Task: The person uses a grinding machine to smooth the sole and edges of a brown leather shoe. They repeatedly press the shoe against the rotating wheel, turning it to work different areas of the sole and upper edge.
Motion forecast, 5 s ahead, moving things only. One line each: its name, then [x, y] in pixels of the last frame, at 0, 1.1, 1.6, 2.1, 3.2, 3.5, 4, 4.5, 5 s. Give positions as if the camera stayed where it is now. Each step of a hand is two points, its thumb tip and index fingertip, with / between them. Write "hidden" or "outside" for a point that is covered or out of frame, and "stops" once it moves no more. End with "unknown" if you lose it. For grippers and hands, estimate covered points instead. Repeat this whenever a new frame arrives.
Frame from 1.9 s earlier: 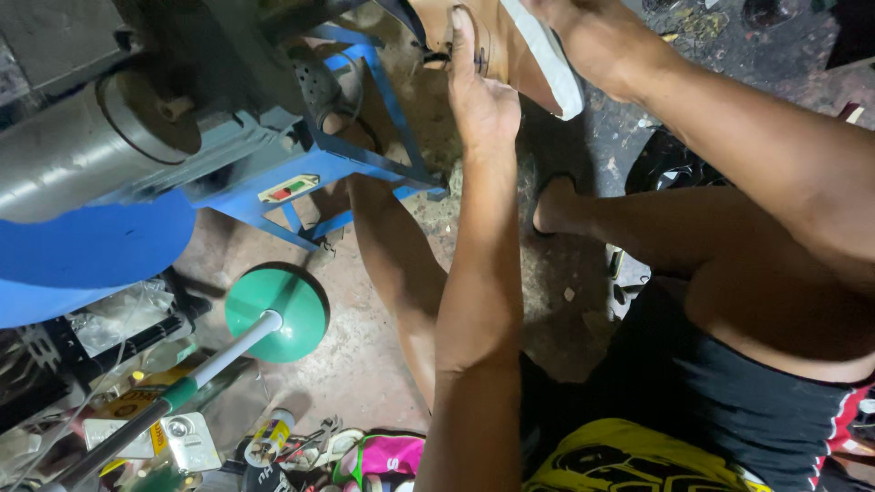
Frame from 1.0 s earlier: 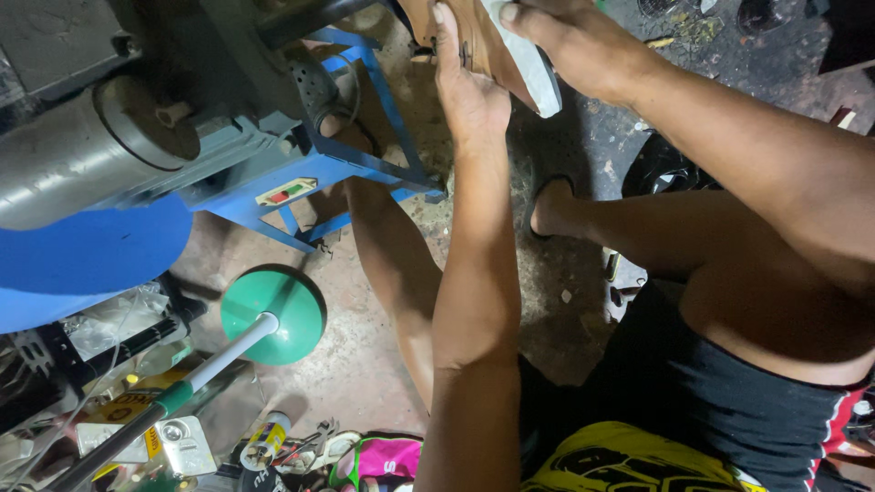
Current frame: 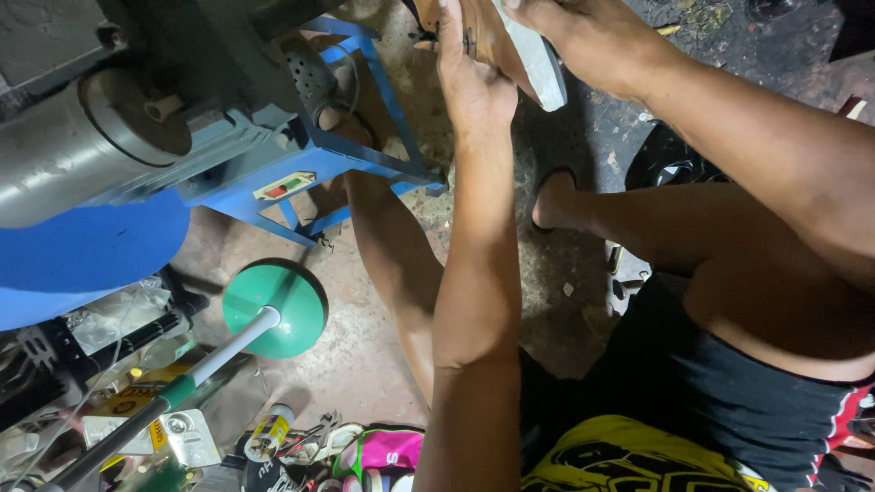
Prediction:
brown leather shoe: [500, 36] [498, 36] [500, 45] [505, 50] [496, 36] [499, 36] [489, 44] [476, 55] [490, 30]
left hand: [443, 17]/outside [440, 12]/outside [445, 18]/[473, 3] [445, 22]/[462, 5] outside outside [422, 31]/[441, 6] [402, 45]/[449, 8] [419, 12]/outside
right hand: [523, 12]/[516, 7] [521, 19]/[519, 18] [522, 34]/[517, 15] [533, 56]/[527, 11] [501, 28]/[507, 20] [504, 29]/[510, 18] [504, 84]/[513, 10] [500, 134]/[499, 16] [502, 54]/outside

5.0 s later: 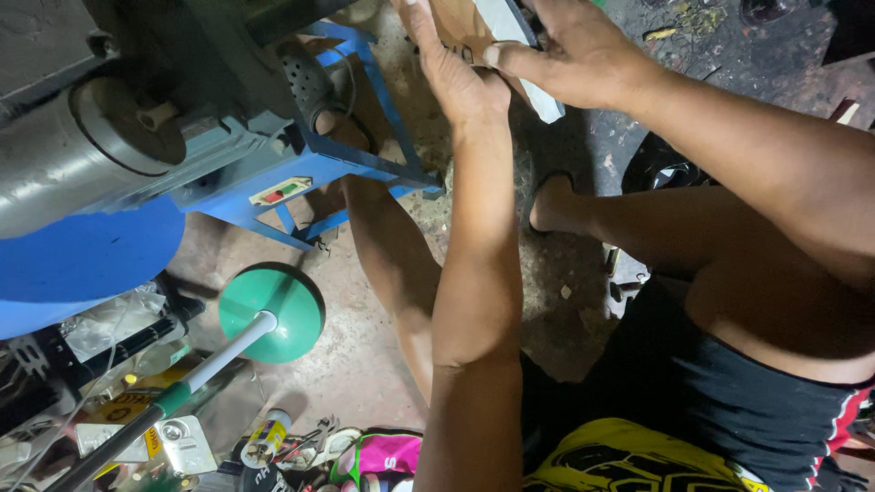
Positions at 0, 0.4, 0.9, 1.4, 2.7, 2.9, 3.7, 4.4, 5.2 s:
brown leather shoe: [485, 34] [488, 34] [490, 40] [497, 48] [729, 481] outside [710, 360] [646, 302] [734, 334]
left hand: [414, 16]/outside [415, 2]/outside [415, 8]/outside [417, 19]/outside [759, 472]/[821, 447] outside/[857, 491] [463, 285]/[489, 265] [313, 207]/[346, 216] [662, 376]/[664, 376]
right hand: [497, 59]/outside [499, 48]/outside [503, 53]/[512, 6] [506, 68]/[511, 6] outside outside [763, 384]/[770, 331] [709, 303]/[701, 283] [726, 358]/[780, 311]

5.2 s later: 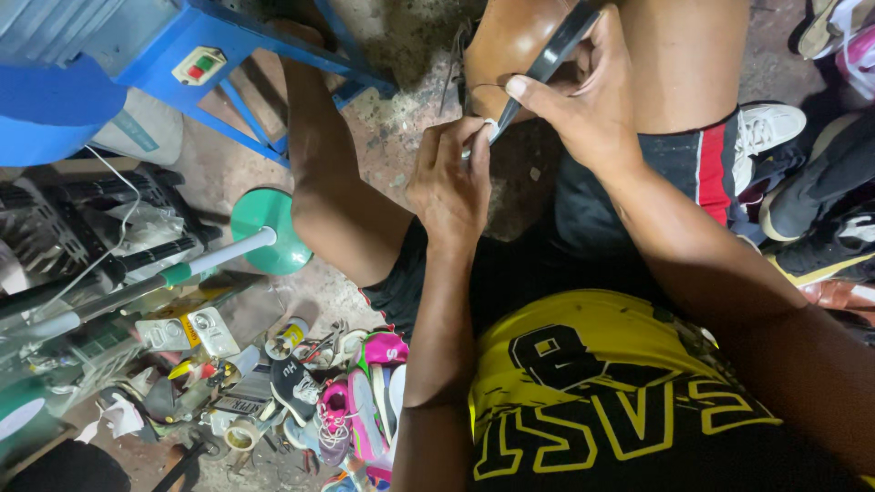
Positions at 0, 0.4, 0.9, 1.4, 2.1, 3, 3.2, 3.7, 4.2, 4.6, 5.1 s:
brown leather shoe: [520, 57] [506, 68] [502, 74] [498, 84] [496, 92] [493, 100] [490, 101] [489, 103] [490, 104] [490, 104] [486, 110]
left hand: [483, 128]/[474, 121] [483, 131]/[473, 129] [489, 140]/[479, 127] [490, 140]/[479, 131] [488, 147]/[478, 141] [492, 153]/[483, 143] [487, 150]/[482, 139] [491, 150]/[484, 139] [493, 148]/[480, 146] [495, 146]/[478, 147] [496, 169]/[484, 150]
right hand: [512, 81]/[551, 17] [502, 91]/[543, 43] [516, 81]/[547, 44] [513, 85]/[543, 49] [520, 83]/[536, 52] [523, 93]/[537, 65] [516, 96]/[534, 77] [513, 94]/[530, 76] [510, 98]/[528, 80] [515, 102]/[524, 91] [525, 88]/[525, 83]

